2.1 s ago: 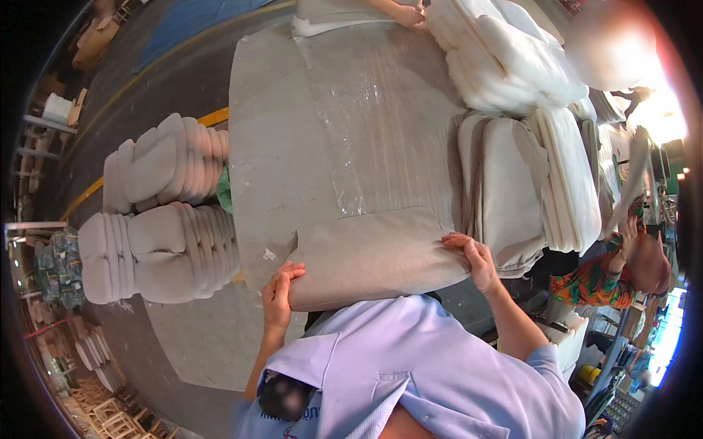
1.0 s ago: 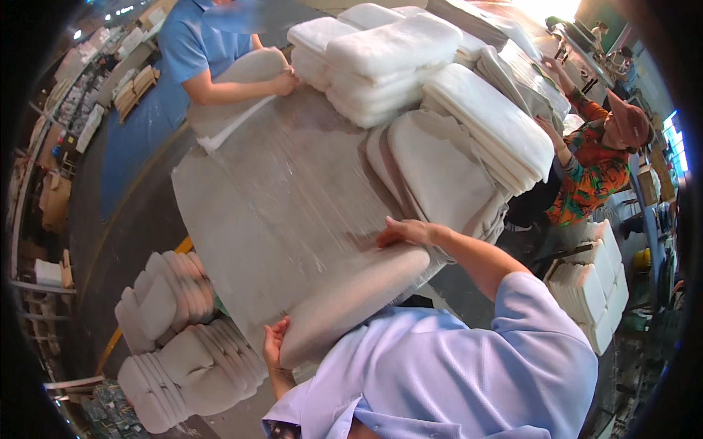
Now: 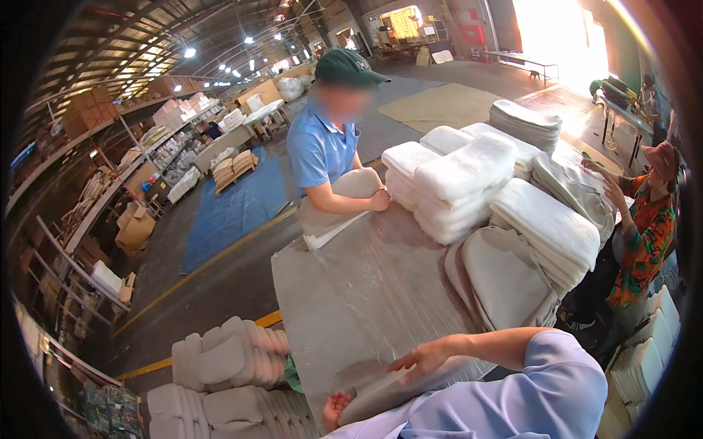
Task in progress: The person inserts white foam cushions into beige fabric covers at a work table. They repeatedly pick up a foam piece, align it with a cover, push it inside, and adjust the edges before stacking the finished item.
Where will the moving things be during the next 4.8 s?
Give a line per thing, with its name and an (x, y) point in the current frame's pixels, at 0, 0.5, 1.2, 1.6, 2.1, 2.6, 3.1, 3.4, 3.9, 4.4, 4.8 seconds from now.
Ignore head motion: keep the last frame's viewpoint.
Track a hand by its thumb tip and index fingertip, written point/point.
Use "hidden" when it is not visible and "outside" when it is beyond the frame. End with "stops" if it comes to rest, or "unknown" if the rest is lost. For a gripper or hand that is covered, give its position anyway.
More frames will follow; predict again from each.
beige fabric-covered cushion: (404, 387) (396, 308) (420, 375) (412, 378) (413, 380) (415, 372) (422, 383) (427, 388) (420, 384) (405, 365) (399, 364)
left hand: (323, 390)/(338, 387) (317, 325)/(321, 320) (406, 364)/(395, 360) (387, 365)/(379, 362) (377, 369)/(370, 376) (367, 402)/(349, 399) (363, 411)/(348, 418) (359, 410)/(351, 421) (350, 401)/(356, 410) (327, 386)/(337, 383) (321, 379)/(333, 376)
right hand: (402, 380)/(392, 369) (422, 325)/(426, 296) (437, 387)/(435, 390) (401, 361)/(398, 357) (397, 354)/(400, 350) (433, 333)/(441, 320) (449, 336)/(457, 339) (450, 335)/(457, 338) (440, 320)/(444, 328) (450, 289)/(437, 305) (438, 285)/(429, 305)

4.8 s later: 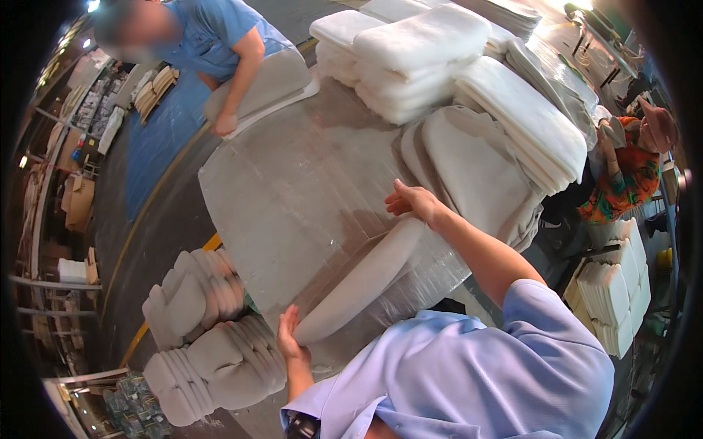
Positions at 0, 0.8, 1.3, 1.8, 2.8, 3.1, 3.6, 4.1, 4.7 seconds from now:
beige fabric-covered cushion: (360, 281) (372, 283) (380, 285) (367, 290) (334, 270) (338, 282) (332, 296) (308, 340) (273, 346)
left hand: (278, 314)/(291, 304) (383, 303)/(372, 284) (380, 286)/(371, 270) (353, 319)/(345, 298) (264, 337)/(270, 327) (354, 322)/(364, 313) (354, 345)/(362, 329) (299, 386)/(304, 376) (250, 387)/(257, 373)
right hand: (394, 180)/(385, 204) (395, 288)/(391, 268) (381, 293)/(374, 273) (388, 266)/(388, 257) (398, 223)/(391, 210) (401, 283)/(398, 277) (391, 319)/(389, 316) (344, 353)/(335, 352) (283, 355)/(281, 346)

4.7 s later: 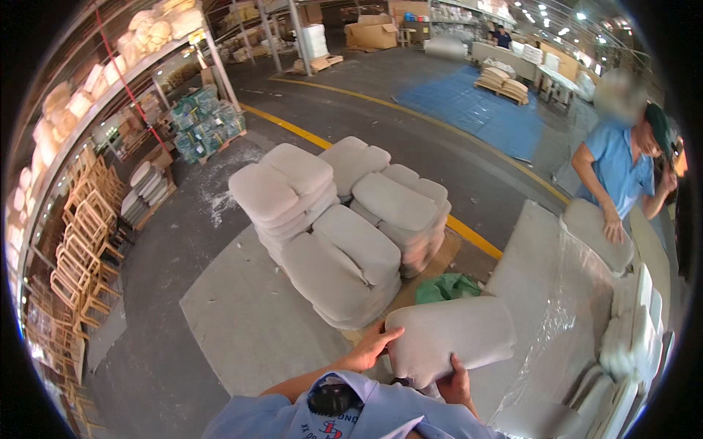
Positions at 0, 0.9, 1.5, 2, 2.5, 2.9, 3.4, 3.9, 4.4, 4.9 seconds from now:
beige fabric-covered cushion: (450, 336) (322, 235) (313, 229) (304, 222) (313, 219) (387, 272) stops
left hand: (403, 324)/(398, 318) (289, 257)/(288, 263) (294, 242)/(304, 249) (290, 243)/(301, 248) (295, 251)/(303, 265) (329, 270)/(325, 277) (406, 371)/(403, 368) (457, 432)/(455, 428) (527, 417)/(526, 413) (530, 420)/(527, 416)
right hand: (455, 352)/(448, 342) (345, 267)/(359, 268) (383, 362)/(386, 365) (384, 336)/(388, 341) (373, 353)/(375, 357) (363, 385)/(367, 388) outside outside outside unknown

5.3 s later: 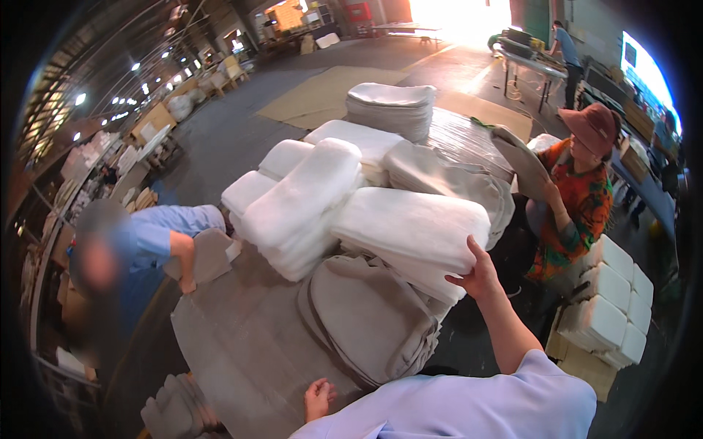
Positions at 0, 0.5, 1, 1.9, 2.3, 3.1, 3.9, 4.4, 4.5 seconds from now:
white foam cushion: (411, 227) (405, 251) (300, 385) (287, 405) (287, 402) (296, 403) (287, 403) (284, 402) (273, 391)
left hand: (326, 383)/(327, 379) (331, 378)/(333, 374) (240, 423)/(249, 418) outside outside/(253, 436) outside (240, 437)/(255, 434) (228, 426)/(241, 423) (227, 424)/(239, 416)
right hand: (470, 238)/(461, 243) (477, 283)/(474, 264) (352, 384)/(344, 368) (319, 369)/(326, 372) (206, 366)/(203, 352) (189, 361)/(196, 355) (305, 365)/(314, 354) (311, 391)/(320, 376) (286, 390)/(289, 373)

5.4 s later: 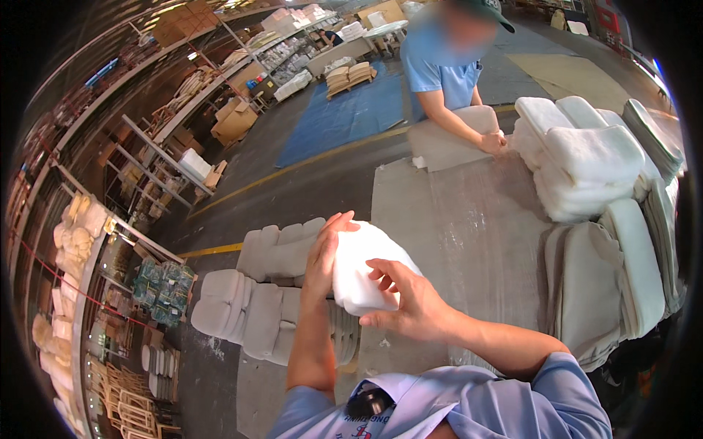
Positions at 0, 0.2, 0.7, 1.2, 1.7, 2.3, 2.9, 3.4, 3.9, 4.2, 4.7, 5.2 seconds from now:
white foam cushion: (369, 267) (369, 275) (374, 285) (363, 271) (386, 267) (389, 267) (397, 268) (392, 275) (399, 268) (437, 276) (485, 288) (475, 294)
left hand: (333, 233)/(349, 216) (323, 236)/(333, 216) (340, 251)/(327, 231) (299, 241)/(314, 221) (365, 233)/(360, 207) (351, 240)/(349, 209) (387, 242)/(394, 217) (385, 244)/(397, 233) (380, 241)/(383, 228) (453, 213)/(448, 194) (410, 303)/(409, 303) (416, 296)/(414, 296)
right hand: (363, 326)/(371, 268) (361, 333)/(356, 287) (352, 346)/(337, 307) (371, 312)/(360, 291) (346, 292)/(382, 280) (375, 255)/(388, 272) (394, 241)/(398, 261) (408, 255)/(414, 273) (460, 254)/(452, 257) (427, 274)/(452, 243) (554, 280)/(549, 288) (541, 314)/(534, 317)

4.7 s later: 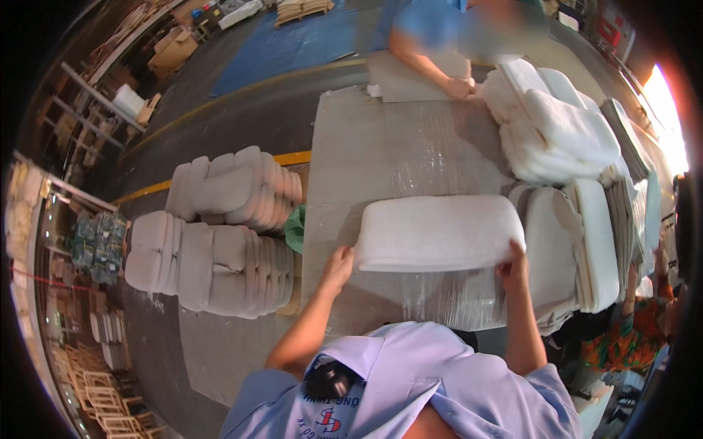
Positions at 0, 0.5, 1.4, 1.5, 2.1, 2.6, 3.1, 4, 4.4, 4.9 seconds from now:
white foam cushion: (439, 233) (427, 238) (443, 229) (436, 227) (388, 255) (327, 311) (313, 318) (301, 324) (306, 325) (305, 317)
left hand: (356, 243)/(353, 243) (363, 236)/(359, 235) (384, 199)/(388, 159) (380, 203)/(381, 161) (321, 198)/(327, 163) (246, 241)/(240, 211) (236, 289)/(229, 252) (214, 306)/(196, 275) (212, 290)/(213, 257) (220, 287)/(220, 254)
right hand: (513, 235)/(506, 242) (496, 267)/(487, 269) (494, 251)/(505, 186) (447, 222)/(460, 157) (323, 176)/(335, 186) (255, 242)/(266, 249) (264, 261)/(284, 267) (272, 276)/(277, 272) (239, 280)/(245, 272) (288, 299)/(293, 296)

